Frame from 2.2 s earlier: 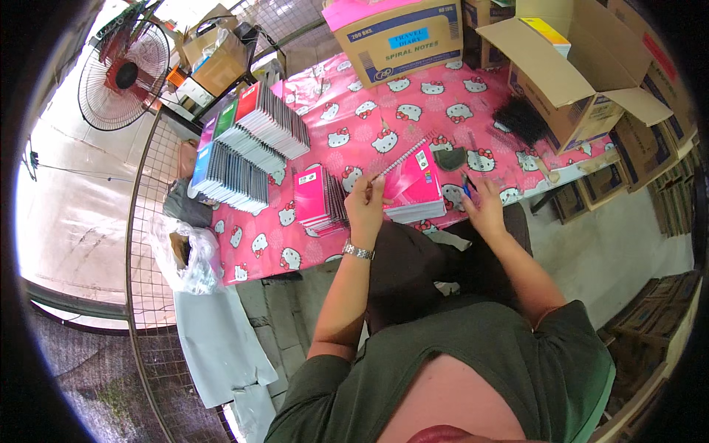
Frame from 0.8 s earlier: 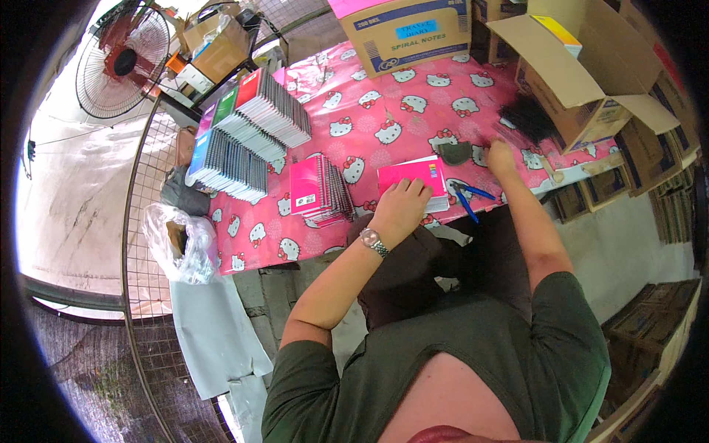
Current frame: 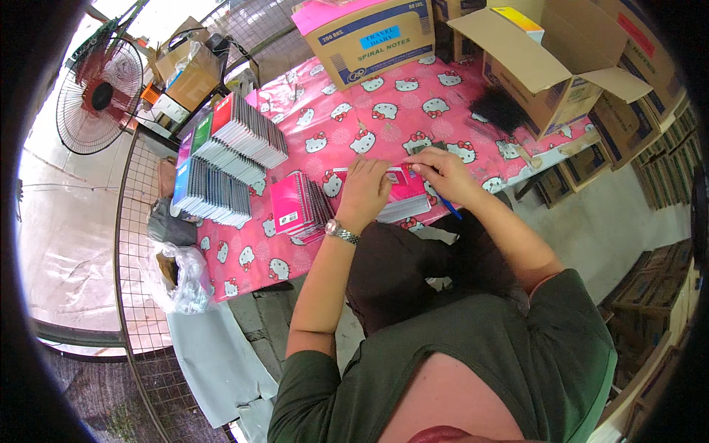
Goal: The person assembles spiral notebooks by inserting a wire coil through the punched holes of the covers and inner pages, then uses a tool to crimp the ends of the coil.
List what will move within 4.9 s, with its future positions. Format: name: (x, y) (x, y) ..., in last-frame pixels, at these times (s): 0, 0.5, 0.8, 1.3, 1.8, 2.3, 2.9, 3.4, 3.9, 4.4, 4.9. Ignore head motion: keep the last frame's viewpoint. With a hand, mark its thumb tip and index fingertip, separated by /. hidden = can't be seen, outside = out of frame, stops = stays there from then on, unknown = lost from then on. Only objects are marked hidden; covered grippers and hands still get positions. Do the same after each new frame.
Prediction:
blue-handled pliers: (448, 205) (448, 205) (448, 205) (448, 205) (448, 205) (448, 205) (448, 205) (441, 191) (383, 197) (381, 194) (376, 212)
dark green rubber pad: (436, 148) (436, 148) (436, 148) (431, 151) (418, 161) (416, 156) (389, 156) (438, 153) stops
pink notebook: (390, 182) (396, 182) (394, 184) (396, 182) (394, 184) (393, 188) (393, 184) (389, 177) (393, 167) (380, 160) (359, 158)
black wire coil: (405, 164) (401, 167) (403, 174) (403, 170) (414, 171) (404, 173) (396, 168) (386, 153) (387, 157) (377, 154) (359, 153)
left hand: (387, 178)/(389, 166) (392, 177)/(392, 164) (398, 183)/(399, 168) (405, 177)/(393, 167) (418, 185)/(402, 167) (415, 184)/(395, 166) (386, 176)/(378, 170) (365, 170)/(367, 170) (367, 180)/(369, 173) (359, 185)/(356, 172) (342, 188)/(339, 176)
right hand: (416, 169)/(409, 164) (415, 174)/(409, 165) (415, 177)/(408, 156) (430, 162)/(437, 143) (431, 171)/(416, 158) (426, 163)/(406, 155) (405, 149)/(384, 149) (441, 200)/(448, 174) (388, 205)/(384, 174) (383, 204)/(381, 174) (375, 208)/(365, 202)

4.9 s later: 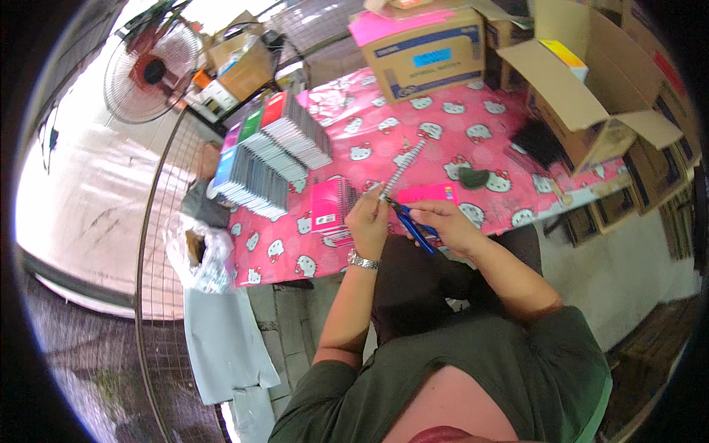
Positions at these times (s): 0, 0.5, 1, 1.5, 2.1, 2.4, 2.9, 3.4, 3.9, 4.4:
blue-handled pliers: (412, 225) (471, 212) (491, 210) stops
pink notebook: (403, 173) (329, 200) (342, 196) stops
pink notebook: (428, 197) (428, 197) (431, 201) (444, 200) (438, 200) (441, 200) (437, 202) (437, 203) (442, 206) (443, 207)
black wire coil: hidden hidden hidden hidden (506, 142) (502, 140) (493, 136) (459, 188) (448, 199) (444, 203)
left hand: (382, 198)/(381, 186) (318, 216)/(308, 211) (438, 229)/(441, 213) (434, 193)/(437, 182) (426, 206)/(427, 193) (429, 206)/(431, 191) (427, 206)/(428, 193) (436, 206)/(433, 195) stops
right hand: (410, 221)/(401, 214) (472, 225)/(476, 214) (520, 169)/(520, 162) (511, 158)/(504, 154) (502, 132)/(496, 128) (502, 127)/(495, 123) (489, 124)/(481, 118) (460, 189)/(448, 181) (461, 202)/(451, 193) (452, 207)/(453, 185)

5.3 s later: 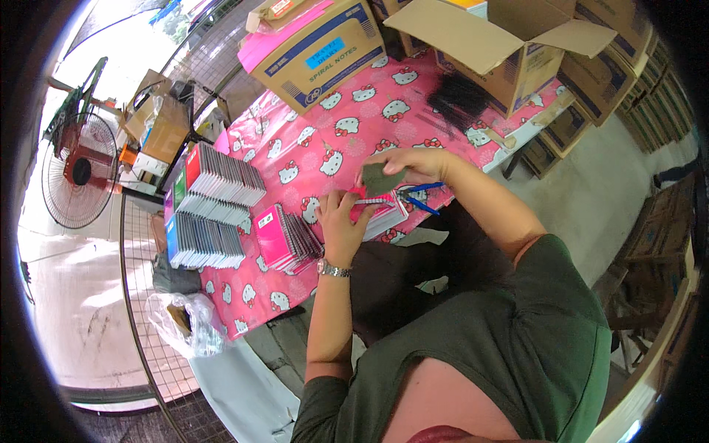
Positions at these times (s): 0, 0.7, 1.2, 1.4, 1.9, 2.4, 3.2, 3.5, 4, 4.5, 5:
blue-handled pliers: (417, 196) (417, 196) (417, 196) (417, 196) (417, 196) (417, 196) (413, 196) (348, 221) (339, 223) (415, 191) (425, 196)
dark green rubber pad: (381, 178) (365, 180) (349, 177) (348, 177) (401, 148) (396, 151) stops
pink notebook: (369, 208) (367, 204) (362, 204) (363, 204) (364, 188) (349, 203) (359, 193) (353, 183) (352, 179) (269, 230) (268, 236)
black wire coil: (371, 202) (363, 195) (354, 195) (355, 194) (352, 175) (332, 193) (350, 177) (341, 177) (342, 176) (270, 226) hidden
left hand: (372, 206)/(356, 198) (368, 202)/(348, 192) (346, 203)/(334, 195) (344, 201)/(336, 194) (340, 196)/(333, 190) (334, 202)/(327, 195) (334, 198)/(331, 202) (332, 203)/(326, 201) (333, 206)/(330, 202) (248, 205)/(246, 202) (368, 218)/(363, 206)
right hand: (379, 190)/(361, 191) (372, 189)/(357, 177) (351, 174)/(337, 179) (349, 173)/(334, 180) (401, 160)/(404, 131) (348, 193)/(339, 179) (421, 204)/(416, 183) (362, 222)/(352, 189) (358, 225)/(345, 198) (419, 198)/(415, 176) (442, 122)/(443, 115)

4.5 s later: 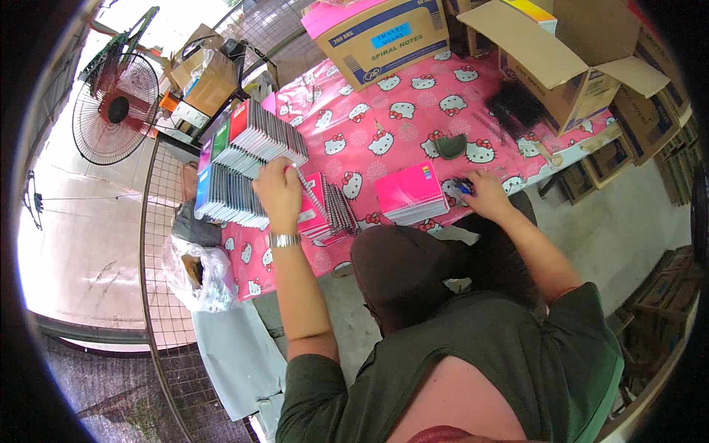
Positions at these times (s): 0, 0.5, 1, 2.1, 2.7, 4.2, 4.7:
dark green rubber pad: (450, 145) (450, 145) hidden hidden (440, 163) (402, 166) (440, 151)
black wire coil: hidden hidden (431, 147) (415, 181) (421, 185) (408, 178) (401, 160)
left hand: (293, 169)/(291, 165) (411, 205)/(409, 193) (398, 177)/(394, 167) (417, 186)/(412, 177) (421, 192)/(409, 176) (393, 184)/(388, 175) (378, 181)/(377, 180)
right hand: (462, 197)/(462, 174) (494, 128)/(496, 122) (440, 160)/(428, 147) (430, 147)/(433, 135) (443, 158)/(417, 157) (405, 173)/(399, 167) (462, 202)/(469, 177)

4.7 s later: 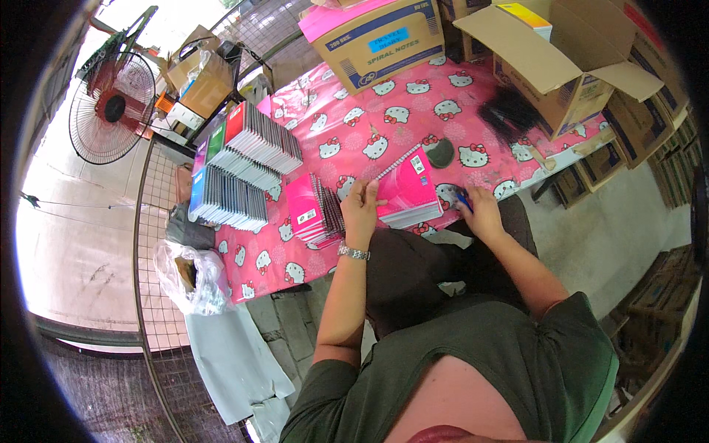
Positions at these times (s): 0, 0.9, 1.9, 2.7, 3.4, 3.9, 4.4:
blue-handled pliers: (462, 199) (452, 185) (462, 202) stops
dark green rubber pad: (440, 153) (440, 153) (440, 153) (440, 153) (438, 157) (438, 165) (428, 173)
pink notebook: (403, 184) (300, 198) (302, 204) stops
black wire coil: hidden hidden (432, 144) (426, 170) (429, 180) (427, 182) (422, 184)
left hand: (374, 184)/(373, 184) (292, 216)/(289, 212) (404, 187)/(401, 180) (409, 181)/(400, 176) (424, 186)/(419, 177) (424, 194)/(413, 180) (423, 194)/(409, 178)
right hand: (457, 206)/(464, 182) (449, 193)/(452, 178) (445, 150)/(435, 140) (440, 173)/(432, 165) (440, 160)/(442, 140) (448, 182)/(427, 169) (441, 179)/(420, 173)

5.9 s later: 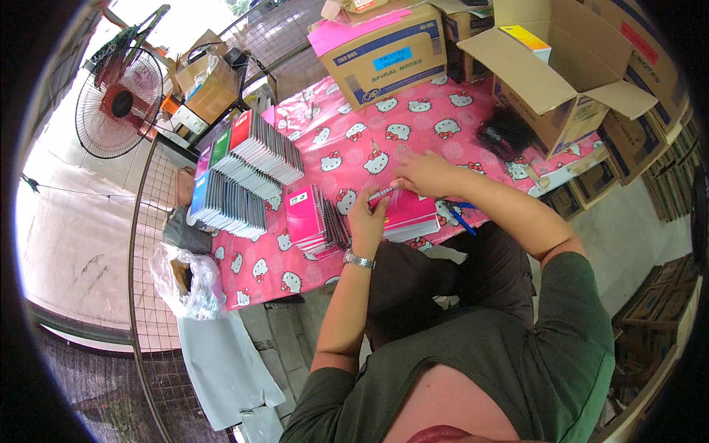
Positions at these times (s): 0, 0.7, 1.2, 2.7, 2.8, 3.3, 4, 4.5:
blue-handled pliers: (459, 214) (459, 214) (459, 214) (388, 224) (390, 224) (458, 215) (487, 206) (487, 206)
pink notebook: (403, 203) (401, 205) (402, 206) (404, 191) (404, 190) (307, 216) (301, 217) (301, 217)
black wire coil: (383, 193) (379, 196) (374, 200) (394, 184) (394, 183) hidden hidden hidden
left hand: (386, 200)/(377, 187) (382, 203)/(371, 189) (384, 204)/(369, 188) (372, 206)/(371, 199) (374, 207)/(372, 199) (294, 187)/(294, 181) (417, 200)/(415, 185) (403, 196)/(402, 197)
right hand: (401, 193)/(404, 179) (392, 193)/(392, 186) (390, 206)/(393, 195) (398, 232)/(395, 202) (398, 231)/(393, 203) (460, 223)/(459, 201) (464, 183)/(461, 170) (433, 225)/(437, 207)

